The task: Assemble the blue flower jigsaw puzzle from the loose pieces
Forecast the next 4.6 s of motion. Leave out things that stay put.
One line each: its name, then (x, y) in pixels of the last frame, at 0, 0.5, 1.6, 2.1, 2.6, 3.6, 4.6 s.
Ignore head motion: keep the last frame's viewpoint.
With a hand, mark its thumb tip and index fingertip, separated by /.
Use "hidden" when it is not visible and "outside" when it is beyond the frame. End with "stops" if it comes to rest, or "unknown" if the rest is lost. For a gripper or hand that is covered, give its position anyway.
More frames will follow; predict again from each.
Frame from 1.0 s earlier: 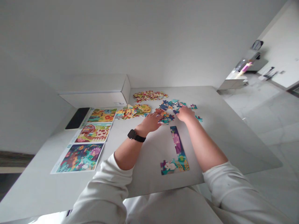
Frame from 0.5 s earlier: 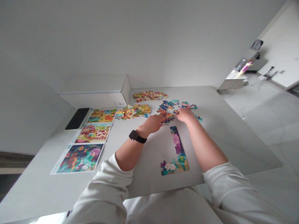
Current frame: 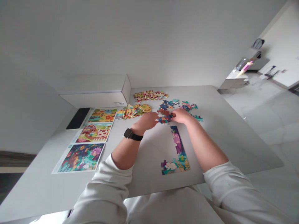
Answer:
left hand: (157, 121)/(159, 120) (159, 123)/(161, 121) (165, 124)/(169, 119) (165, 121)/(168, 115) (164, 120)/(166, 117) (164, 122)/(169, 122) (165, 122)/(169, 123)
right hand: (170, 119)/(170, 116) (171, 119)/(168, 115) (177, 115)/(171, 114) (175, 114)/(170, 110) (172, 112)/(169, 108) (169, 113)/(166, 108) (169, 108)/(162, 104)

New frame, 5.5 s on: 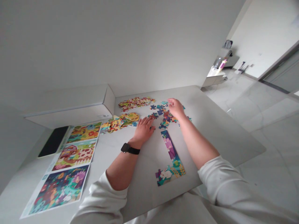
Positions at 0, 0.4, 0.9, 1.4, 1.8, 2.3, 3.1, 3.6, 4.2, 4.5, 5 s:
dark blue edge puzzle piece: hidden hidden hidden hidden hidden (185, 117) (187, 115) (164, 117) (157, 127) (157, 127) (157, 134)
left hand: (154, 127)/(156, 120) (161, 132)/(163, 128) (159, 130)/(161, 126) (160, 131)/(162, 128) (160, 132)/(162, 128) (160, 132)/(162, 128) (160, 131)/(162, 127) (160, 124)/(159, 118) (156, 129)/(150, 129) (156, 129)/(152, 127) (157, 130)/(153, 128)
right hand: (170, 105)/(167, 100) (183, 106)/(179, 104) (187, 116)/(183, 115) (184, 119)/(175, 116) (184, 118)/(179, 115) (181, 120)/(181, 118) (184, 118)/(185, 116) (166, 120)/(164, 115) (159, 128)/(160, 125) (160, 127)/(161, 125) (159, 133)/(158, 130)

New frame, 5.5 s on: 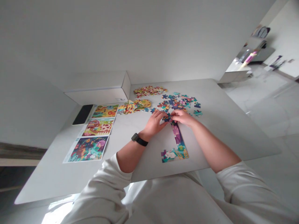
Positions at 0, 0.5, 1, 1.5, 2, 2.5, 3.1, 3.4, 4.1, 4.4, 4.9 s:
left hand: (168, 122)/(168, 117) (167, 126)/(168, 124) (167, 126)/(168, 124) (167, 126)/(169, 125) (166, 126)/(169, 125) (167, 126)/(170, 125) (177, 147)/(181, 136) (180, 158)/(186, 141) (172, 122)/(172, 120) (154, 113)/(155, 112) (150, 116)/(152, 112)
right hand: (170, 119)/(170, 118) (173, 114)/(173, 115) (172, 117)/(171, 117) (173, 118)/(169, 118) (172, 121)/(170, 122) (172, 123)/(169, 121) (174, 123)/(171, 121) (176, 122)/(171, 121) (177, 116)/(175, 117) stops

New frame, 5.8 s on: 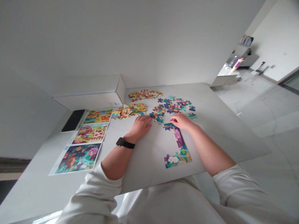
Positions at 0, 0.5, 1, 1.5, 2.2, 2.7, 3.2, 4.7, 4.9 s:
left hand: (150, 124)/(153, 119) (156, 128)/(158, 123) (154, 127)/(156, 122) (154, 127)/(156, 122) (154, 127)/(156, 122) (154, 127)/(156, 122) (154, 127)/(156, 122) (165, 120)/(168, 115) (162, 119)/(164, 116)
right hand: (172, 121)/(169, 122) (179, 115)/(176, 114) (185, 114)/(185, 111) (182, 118)/(183, 114) (190, 108)/(192, 107) (186, 110)/(183, 109) (174, 115)/(171, 114) (182, 113)/(177, 111) (179, 112)/(178, 106)

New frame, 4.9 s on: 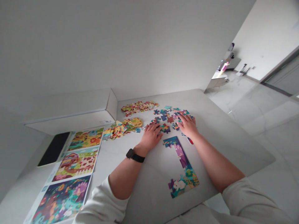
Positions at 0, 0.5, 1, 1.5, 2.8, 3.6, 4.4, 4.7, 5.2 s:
left hand: (162, 134)/(163, 129) (162, 134)/(164, 129) (161, 135)/(163, 130) (160, 134)/(162, 129) (156, 131)/(157, 125) (163, 124)/(164, 121) (165, 125)/(166, 123) (163, 122)/(164, 117) (163, 118)/(164, 114)
right hand: (178, 123)/(176, 117) (176, 126)/(172, 124) (175, 128)/(172, 128) (182, 123)/(179, 123) (185, 129)/(182, 124) (198, 120)/(193, 117) (198, 119)/(194, 118) (200, 120)/(196, 116) (195, 120)/(193, 117)

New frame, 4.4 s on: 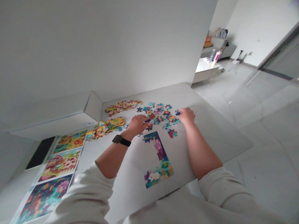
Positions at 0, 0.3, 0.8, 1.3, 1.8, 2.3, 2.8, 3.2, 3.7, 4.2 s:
teal and navy puzzle piece: hidden hidden hidden hidden hidden hidden (153, 104) (141, 121) (137, 133) hidden
left hand: (147, 123)/(149, 120) (146, 119)/(148, 114) (147, 115)/(147, 111) (145, 114)/(145, 110) (148, 111)/(146, 106) (150, 107)/(148, 105) (153, 106)/(152, 104) (142, 123)/(138, 120) (131, 131)/(135, 130) (135, 138)/(139, 130)
right hand: (181, 114)/(178, 112) (183, 114)/(180, 110) (179, 115)/(177, 112) (176, 112)/(174, 110) (175, 110)/(171, 109) (174, 110)/(170, 109) (174, 110)/(170, 109) (153, 119)/(150, 117) (140, 132)/(145, 132) (143, 128)/(148, 127)

